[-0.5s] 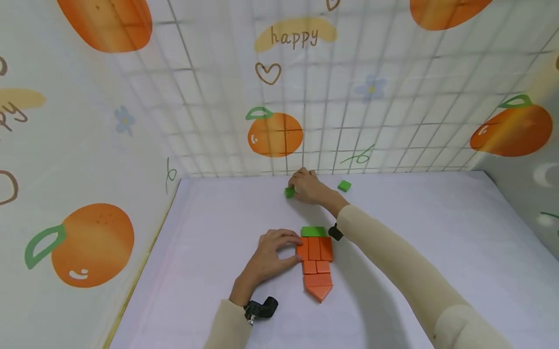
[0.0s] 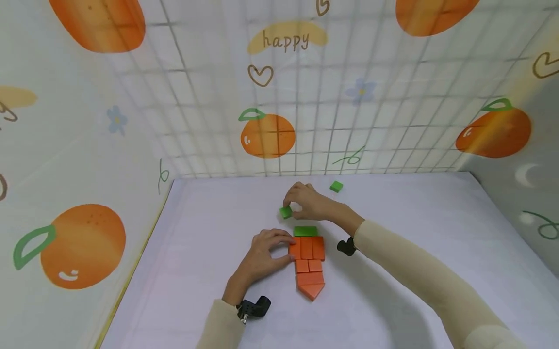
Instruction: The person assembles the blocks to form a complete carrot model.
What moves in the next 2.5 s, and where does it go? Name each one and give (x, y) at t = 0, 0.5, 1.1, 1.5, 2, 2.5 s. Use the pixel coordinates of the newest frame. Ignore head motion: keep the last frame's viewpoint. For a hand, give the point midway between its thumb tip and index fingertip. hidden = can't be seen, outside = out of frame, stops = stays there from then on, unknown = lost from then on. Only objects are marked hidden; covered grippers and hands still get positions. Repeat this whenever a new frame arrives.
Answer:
small green square block: (286, 211) (291, 223) stops
small green square block: (336, 186) (336, 186) (336, 186) (336, 186) (334, 193) (322, 212)
right hand: (287, 211) (292, 222) (312, 197) (337, 184) (334, 192) (324, 214)

